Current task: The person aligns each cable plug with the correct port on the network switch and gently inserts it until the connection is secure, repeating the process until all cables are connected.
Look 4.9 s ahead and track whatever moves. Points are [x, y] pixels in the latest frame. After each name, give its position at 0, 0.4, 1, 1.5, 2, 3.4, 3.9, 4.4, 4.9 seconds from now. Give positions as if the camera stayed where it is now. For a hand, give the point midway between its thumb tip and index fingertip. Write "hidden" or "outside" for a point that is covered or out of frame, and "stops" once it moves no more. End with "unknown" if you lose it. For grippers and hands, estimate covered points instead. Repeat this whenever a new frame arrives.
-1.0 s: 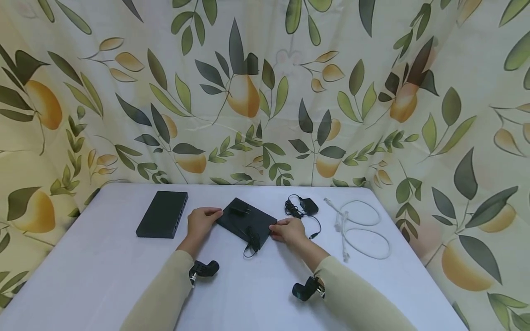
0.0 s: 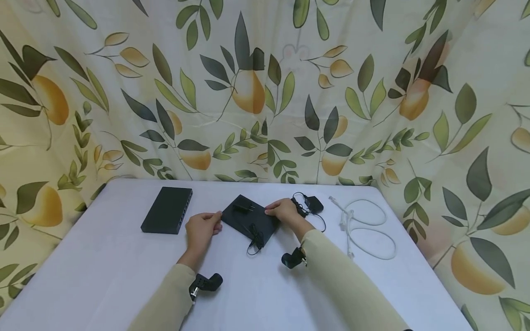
black network switch with power adapter on top: [250, 220] [251, 219] [253, 222] [248, 224] [248, 224] [249, 228] stops
left hand: [230, 214] [238, 217] [240, 210] [244, 206] [243, 207] [249, 215] [252, 214] [251, 214] [233, 215]
right hand: [275, 210] [276, 211] [278, 220] [273, 232] [277, 208] [276, 216] [278, 224] [277, 210] [277, 211]

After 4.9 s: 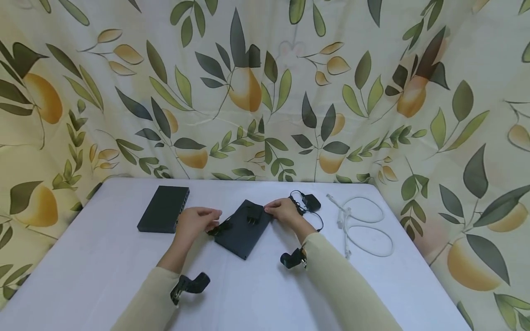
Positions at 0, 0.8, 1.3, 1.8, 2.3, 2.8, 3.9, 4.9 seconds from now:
black network switch with power adapter on top: [244, 229] [245, 229] [245, 225] [248, 220] [247, 218] [250, 207] stops
left hand: [230, 213] [231, 240] [228, 225] [234, 207] [234, 214] [237, 204] stops
right hand: [274, 209] [276, 210] [282, 217] [283, 224] [283, 222] [283, 209] [362, 207] [359, 220]

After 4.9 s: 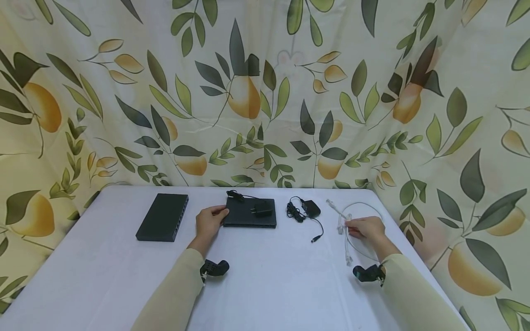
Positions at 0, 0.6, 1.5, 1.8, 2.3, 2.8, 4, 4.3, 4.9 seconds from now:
white ethernet cable: [365, 242] [367, 246] [354, 270] [343, 271] [331, 271] [320, 269] [289, 265] [283, 263] [271, 260]
right hand: [358, 225] [358, 230] [340, 246] [328, 247] [315, 247] [303, 246] [272, 245] [265, 244] [253, 241]

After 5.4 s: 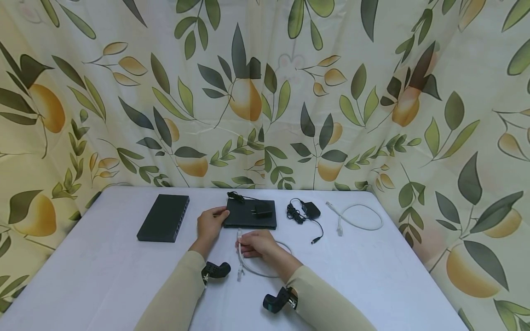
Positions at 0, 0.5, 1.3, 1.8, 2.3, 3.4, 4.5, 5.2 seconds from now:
right hand: [248, 240] [246, 237] [245, 234] [245, 233] [245, 235] [245, 235] [245, 233] [255, 229]

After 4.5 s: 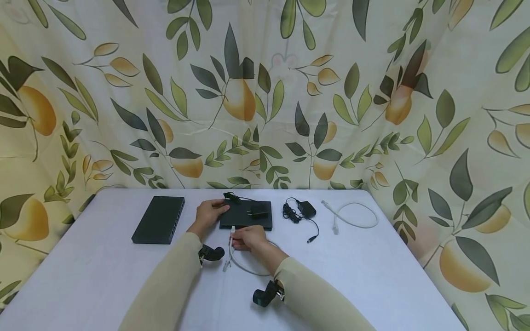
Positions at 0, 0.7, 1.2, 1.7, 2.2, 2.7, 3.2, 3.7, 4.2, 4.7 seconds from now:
black network switch with power adapter on top: [246, 215] [246, 215] [246, 215] [246, 215] [245, 215] [241, 215] [230, 214] [223, 213] stops
white ethernet cable: [256, 255] [258, 255] [258, 255] [258, 255] [258, 255] [251, 253] [242, 252] [233, 250] stops
left hand: [236, 203] [235, 202] [235, 202] [234, 201] [234, 202] [229, 202] [220, 202] [213, 201] [195, 190] [160, 206]
right hand: [241, 234] [251, 229] [279, 214] [281, 218] [279, 219] [274, 218] [265, 218] [257, 217] stops

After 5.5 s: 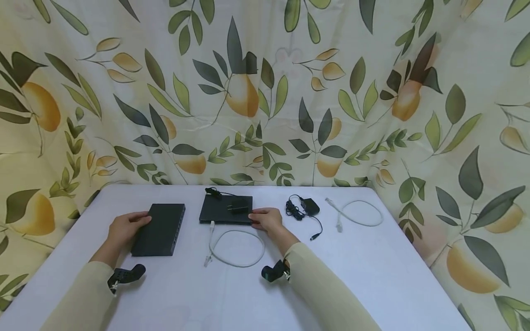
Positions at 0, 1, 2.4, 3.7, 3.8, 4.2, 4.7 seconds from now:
black network switch with power adapter on top: [226, 210] [226, 209] [217, 208] [186, 206] [184, 206] [176, 206] [174, 207]
white ethernet cable: [236, 247] [236, 247] [236, 247] [192, 237] [191, 238] [183, 238] [181, 237]
black network switch: [159, 229] [157, 265] [152, 293] stops
left hand: [159, 215] [158, 244] [155, 268] stops
right hand: [260, 214] [260, 213] [250, 212] [220, 210] [218, 210] [210, 211] [208, 210]

